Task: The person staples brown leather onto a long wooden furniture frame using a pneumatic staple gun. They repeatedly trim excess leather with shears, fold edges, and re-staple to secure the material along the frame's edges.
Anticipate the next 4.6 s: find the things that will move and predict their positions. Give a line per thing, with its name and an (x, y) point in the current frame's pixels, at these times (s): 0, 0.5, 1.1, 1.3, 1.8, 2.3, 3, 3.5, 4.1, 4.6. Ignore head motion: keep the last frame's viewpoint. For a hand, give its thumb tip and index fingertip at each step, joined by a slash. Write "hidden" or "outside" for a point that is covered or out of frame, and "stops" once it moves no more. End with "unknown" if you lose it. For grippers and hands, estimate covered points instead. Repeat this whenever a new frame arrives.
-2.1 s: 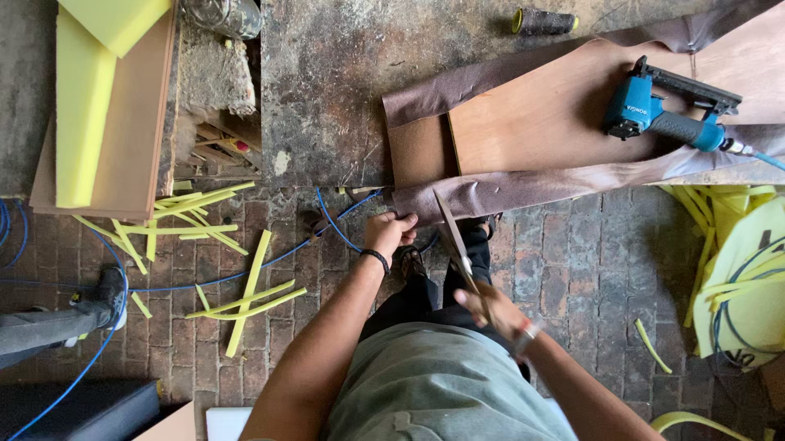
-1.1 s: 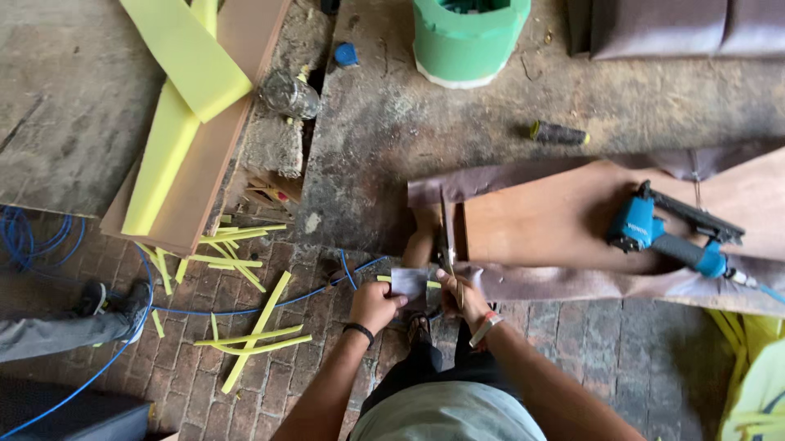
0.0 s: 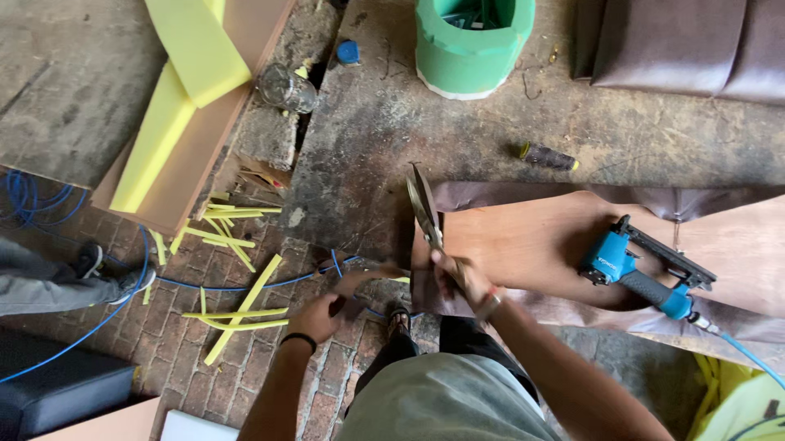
large metal shears: (432, 229) (459, 251) (467, 236) (512, 220) (481, 187) (500, 213) (471, 234) (468, 234) (480, 247) (503, 273)
long wooden panel with brown leather cover: (601, 251) (607, 248) (614, 240) (617, 244) (625, 233) (608, 243) (588, 233) (582, 232) (601, 242) (599, 225)
small square leather offcut: hidden hidden hidden hidden (426, 187) (337, 158) stops
left hand: (347, 323)/(337, 301) (441, 199)/(440, 207) (428, 203)/(428, 211) (429, 190)/(429, 202) (422, 190)/(423, 203) (421, 244)/(410, 226) (444, 274)/(439, 275) (439, 275)/(431, 274) (442, 277)/(433, 278) (443, 284)/(431, 282)
right hand: (438, 254)/(441, 278) (472, 281)/(465, 305) (463, 272)/(470, 296) (520, 269)/(539, 265) (491, 207)/(504, 195) (541, 226)/(538, 201) (502, 202)/(483, 197) (495, 199)/(472, 202) (507, 216)/(503, 210) (546, 260)/(539, 253)

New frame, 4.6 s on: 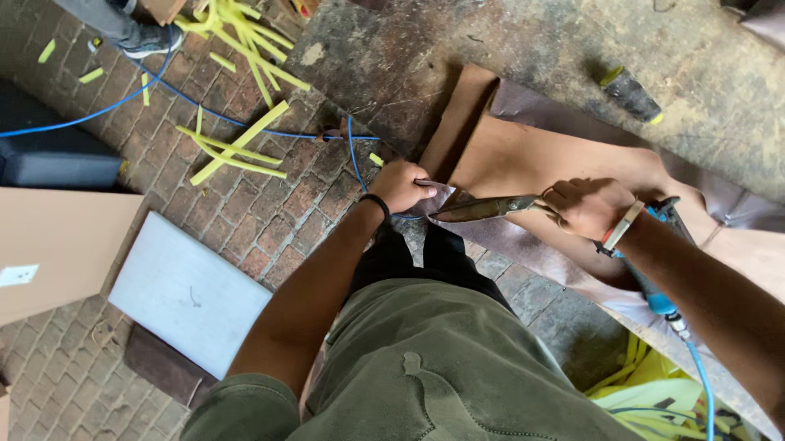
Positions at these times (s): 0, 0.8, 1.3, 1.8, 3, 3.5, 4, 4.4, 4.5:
large metal shears: (500, 206) (470, 245) (439, 235) (426, 86) (412, 39) stops
long wooden panel with brown leather cover: (626, 196) (642, 225) (640, 211) (640, 211) (669, 287) (631, 294) (597, 278) (598, 277) (612, 286)
small brown leather scrap: (434, 198) (441, 199) (408, 167) (340, 183) hidden hidden hidden hidden hidden
left hand: (433, 193)/(423, 186) (439, 196)/(436, 188) (401, 162)/(399, 159) (334, 169)/(336, 163) (438, 226)/(429, 221) (430, 231)/(422, 227) (453, 236)/(462, 236) (445, 232)/(454, 217) (455, 233)/(460, 215)
right hand: (550, 210)/(547, 200) (498, 272)/(521, 250) (444, 268)/(464, 269) (415, 110)/(422, 104) (486, 260)/(486, 253) (441, 237)/(447, 238) (433, 229)/(437, 247) (441, 224)/(444, 237) (450, 230)/(447, 239)

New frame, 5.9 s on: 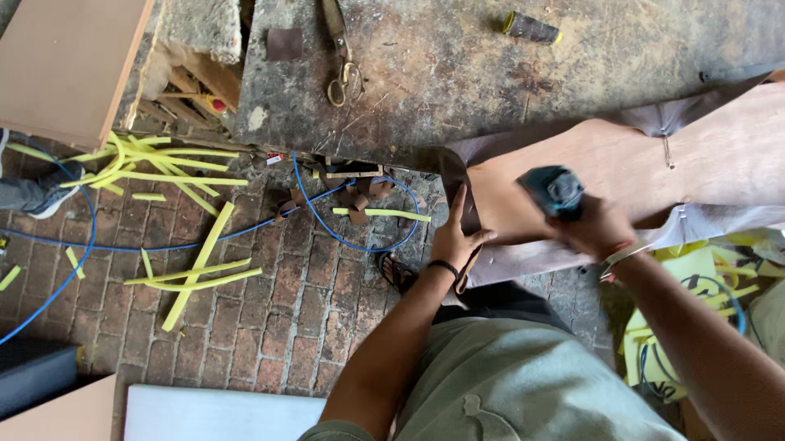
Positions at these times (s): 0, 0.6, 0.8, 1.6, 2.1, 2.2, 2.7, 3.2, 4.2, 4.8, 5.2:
blue pneumatic staple gun: (562, 202) (610, 181) (610, 181) (610, 181) (610, 181) (610, 181) (610, 181) (578, 175) (522, 193) (528, 133) (528, 133)
long wooden panel with brown leather cover: (638, 181) (639, 187) (634, 180) (622, 180) (633, 177) (643, 167) (660, 179) (660, 176) (650, 171) (609, 138) (584, 140)
left hand: (495, 238)/(461, 188) (435, 189)/(434, 183) (438, 186)/(435, 178) (423, 169)/(454, 172) (441, 189)/(467, 184) (436, 186)/(469, 177) (461, 179)/(453, 178) (468, 159)/(456, 165) (469, 141)/(456, 150) (378, 178)/(386, 172) (432, 235)/(435, 232)
right hand: (550, 222)/(567, 208) (494, 202)/(499, 175) (445, 183)/(452, 161) (458, 190)/(462, 185) (470, 187)/(471, 185) (470, 185)/(476, 185) (547, 178)/(553, 168) (570, 194)/(587, 182) (522, 211)/(534, 202) (480, 192)/(463, 175) (418, 212)/(408, 215)

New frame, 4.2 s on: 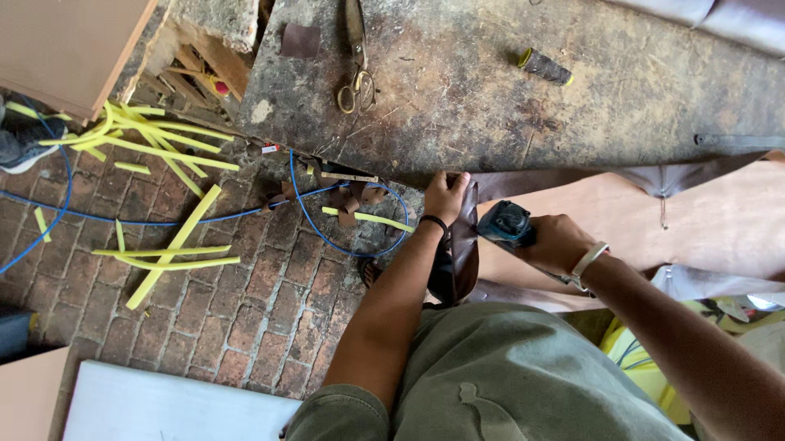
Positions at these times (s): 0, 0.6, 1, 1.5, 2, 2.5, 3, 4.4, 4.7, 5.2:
blue pneumatic staple gun: (515, 233) (530, 179) (530, 179) (530, 179) (530, 179) (530, 179) (530, 179) (451, 199) (449, 217) (444, 240)
long wooden panel with brown leather cover: (638, 230) (604, 193) (582, 187) (569, 173) (578, 158) (579, 161) (595, 163) (617, 178) (613, 173) (607, 160)
left hand: (470, 170)/(456, 175) (375, 192)/(384, 187) (420, 255)/(424, 251) (408, 233)/(411, 229) (419, 227)/(407, 214) (384, 227)/(412, 199) (405, 228)/(423, 213) (449, 223)/(424, 204) (452, 221)/(430, 210) (456, 224)/(433, 212)
right hand: (512, 247)/(524, 239) (474, 222)/(460, 204) (410, 231)/(400, 233) (398, 231)/(388, 228) (422, 234)/(422, 230) (417, 222)/(440, 234) (420, 236)/(439, 243) (457, 203)/(477, 199) (462, 224)/(484, 212) (463, 245)/(484, 233)

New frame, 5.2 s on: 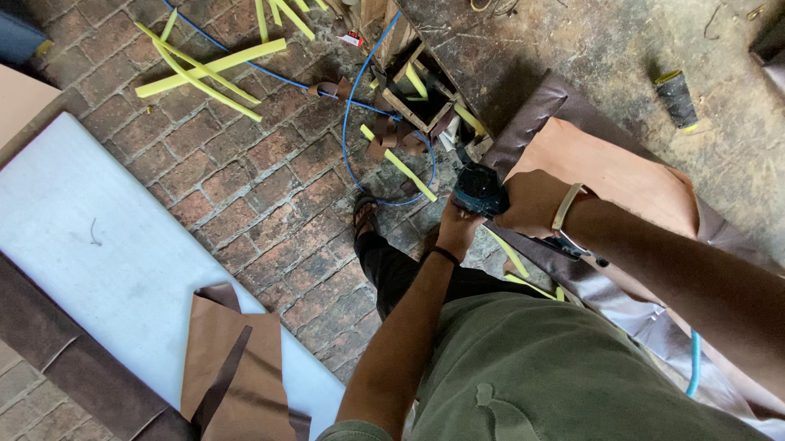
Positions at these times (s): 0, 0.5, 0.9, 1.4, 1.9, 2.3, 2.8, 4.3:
blue pneumatic staple gun: (493, 200) (534, 196) (612, 293) outside outside outside outside outside
long wooden panel with brown leather cover: (650, 251) (646, 237) (618, 272) (624, 276) (662, 295) (662, 295) (668, 354) (670, 316)
left hand: (489, 212)/(475, 189) (479, 217)/(465, 187) (470, 199)/(459, 166) (522, 266)/(546, 246) (586, 375)/(592, 380) (639, 396)/(646, 400) (779, 364)/outside outside
right hand: (499, 222)/(525, 224) (520, 217)/(538, 215) (574, 291)/(585, 302) (546, 432)/outside outside outside outside outside

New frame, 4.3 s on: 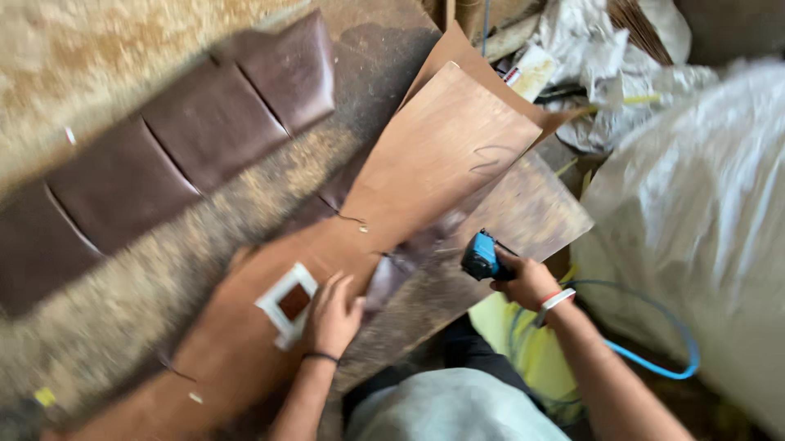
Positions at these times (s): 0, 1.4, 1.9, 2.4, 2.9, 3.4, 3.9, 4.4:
blue pneumatic staple gun: (491, 260) (492, 241) (492, 241) (492, 241) (492, 241) (505, 227) (482, 192) (530, 214)
long wooden panel with brown leather cover: (307, 282) (272, 323) (296, 305) (280, 323) (281, 330) (282, 322) (284, 322) (287, 331)
left hand: (360, 299)/(349, 276) (383, 238)/(379, 225) (435, 185)/(408, 163) (443, 184)/(424, 160) (458, 190)/(447, 182) (459, 179)/(447, 176) (457, 177)/(449, 176) (465, 186)/(454, 186)
right hand: (494, 287)/(495, 247) (480, 190)/(479, 214) (478, 211)/(493, 222) (444, 188)/(449, 196) (496, 238)/(499, 232) (505, 249)/(514, 241) (481, 213)/(496, 212) (531, 243)/(538, 217)

